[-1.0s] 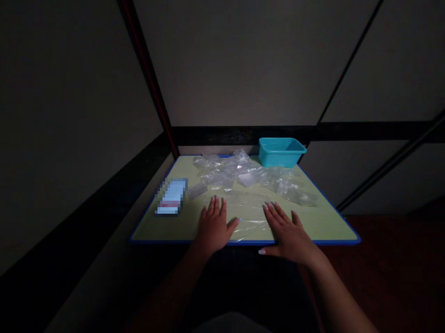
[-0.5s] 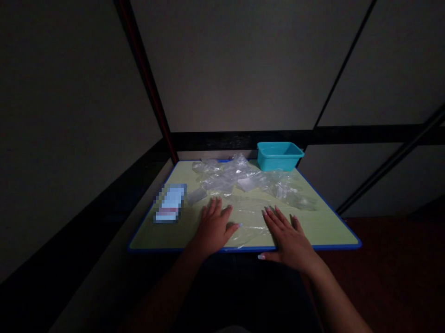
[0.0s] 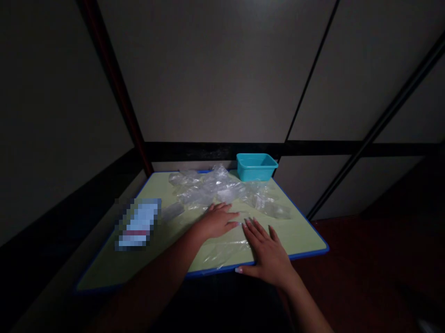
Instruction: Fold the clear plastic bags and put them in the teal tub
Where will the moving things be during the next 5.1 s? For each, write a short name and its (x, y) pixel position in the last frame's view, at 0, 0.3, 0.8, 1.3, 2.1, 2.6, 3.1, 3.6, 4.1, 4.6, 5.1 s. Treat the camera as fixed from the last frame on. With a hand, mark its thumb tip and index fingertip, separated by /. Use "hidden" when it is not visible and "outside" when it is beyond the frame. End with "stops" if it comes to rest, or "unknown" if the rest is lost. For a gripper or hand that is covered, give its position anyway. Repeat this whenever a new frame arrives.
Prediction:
clear plastic bag: (226, 244) (226, 244) (221, 252) (221, 249) (221, 247) (223, 245) (227, 248) (228, 247) (227, 254) (226, 246) (221, 245)
left hand: (238, 223)/(241, 215) (235, 220)/(235, 209) (249, 239)/(256, 222) (238, 230)/(239, 216) (231, 228)/(232, 210) (228, 226)/(227, 207) (231, 231)/(227, 209) (230, 227)/(221, 207) (236, 233)/(233, 212) (229, 224)/(221, 205) (222, 227)/(217, 206)

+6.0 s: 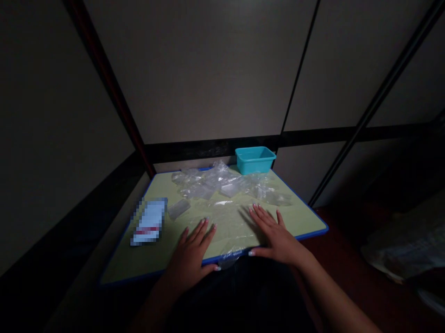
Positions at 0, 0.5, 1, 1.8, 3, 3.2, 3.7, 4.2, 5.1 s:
clear plastic bag: (229, 231) (227, 234) (231, 232) (234, 226) (232, 217) (233, 217) (229, 219) (226, 224) (229, 224)
left hand: (214, 264)/(216, 227) (202, 266)/(210, 236) (213, 262)/(226, 243) (217, 240)/(227, 232) (221, 223)/(216, 203) (224, 225)/(217, 200) (204, 227)/(209, 228) (203, 221)/(203, 221) (229, 211)/(228, 217)
right hand: (251, 253)/(250, 210) (254, 254)/(245, 229) (255, 251)/(245, 238) (251, 232)/(247, 233) (246, 210)/(247, 216) (246, 210)/(248, 216) (249, 210)/(251, 216) (242, 213)/(248, 218) (247, 210)/(248, 215)

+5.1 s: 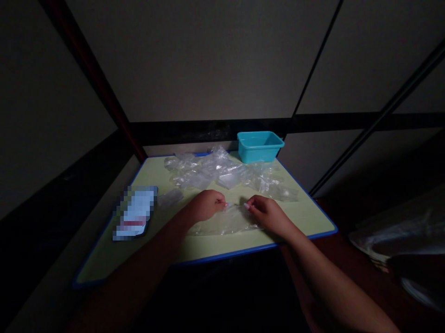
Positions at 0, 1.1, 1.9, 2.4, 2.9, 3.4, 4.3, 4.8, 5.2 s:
clear plastic bag: (225, 220) (228, 222) (228, 221) (228, 221) (228, 221) (228, 221) (229, 223) (232, 223) (235, 223)
right hand: (246, 206)/(247, 210) (254, 212)/(254, 206) (255, 210)/(254, 207) (255, 214)/(258, 211) (257, 211)/(260, 210) (257, 208)/(256, 208) (255, 208)/(254, 204) stops

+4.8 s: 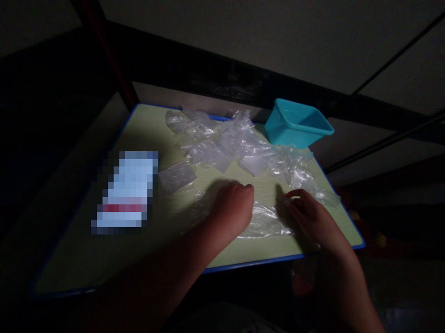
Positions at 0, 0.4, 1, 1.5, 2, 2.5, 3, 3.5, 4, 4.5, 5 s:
clear plastic bag: (256, 220) (258, 220) (257, 220) (255, 218) (240, 215) (222, 209) (231, 209) (233, 208) (223, 210) (248, 211) (239, 209)
left hand: (246, 198)/(246, 201) (247, 198)/(246, 200) (247, 198)/(247, 200) (246, 196)/(245, 197) (240, 191)/(235, 190) (289, 246)/(283, 204) (313, 248)/(282, 205) (310, 243)/(278, 204) (291, 239)/(266, 203) (255, 228)/(247, 198) (231, 222)/(226, 195)
right hand: (285, 205)/(285, 200) (284, 206)/(284, 199) (284, 206)/(282, 198) (287, 207)/(278, 190) (284, 209)/(275, 185) (280, 206)/(277, 183) (276, 203)/(281, 182) (274, 202)/(278, 181) (281, 205)/(279, 182) stops

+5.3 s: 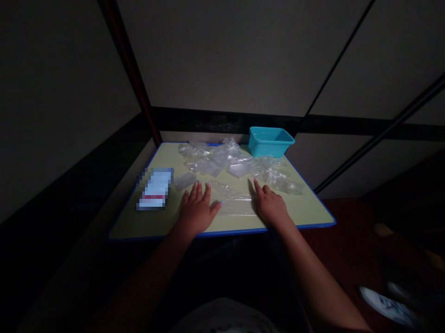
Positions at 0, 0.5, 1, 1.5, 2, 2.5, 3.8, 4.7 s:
clear plastic bag: (228, 200) (217, 200) (236, 202) (240, 202) (238, 200) (233, 200) (234, 199) (218, 201)
left hand: (220, 202)/(209, 185) (264, 214)/(252, 196) (233, 197)/(226, 184) (235, 201)/(238, 188) (232, 204)/(237, 190) (230, 202)/(233, 189) (230, 202)/(234, 189) (258, 218)/(258, 197)
right hand: (260, 197)/(256, 179) (258, 196)/(256, 180) (260, 197)/(256, 180) (260, 197)/(255, 179) (269, 193)/(272, 181) (231, 225)/(232, 204) (240, 209)/(243, 193) (249, 211)/(253, 194)

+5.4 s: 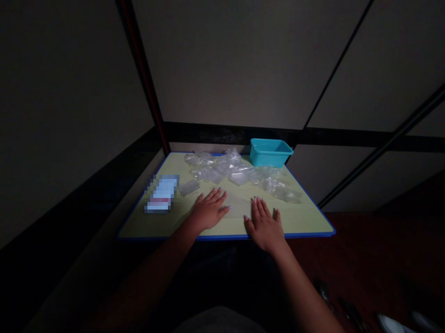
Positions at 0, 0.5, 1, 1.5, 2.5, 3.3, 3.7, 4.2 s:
clear plastic bag: (233, 204) (227, 204) (233, 204) (229, 205) (228, 205) (224, 202) (227, 204) (221, 204)
left hand: (229, 207)/(228, 194) (217, 204)/(217, 191) (228, 221)/(229, 203) (212, 220)/(212, 202) (213, 235)/(216, 213) (242, 230)/(239, 209) (223, 225)/(218, 207) (198, 223)/(188, 207)

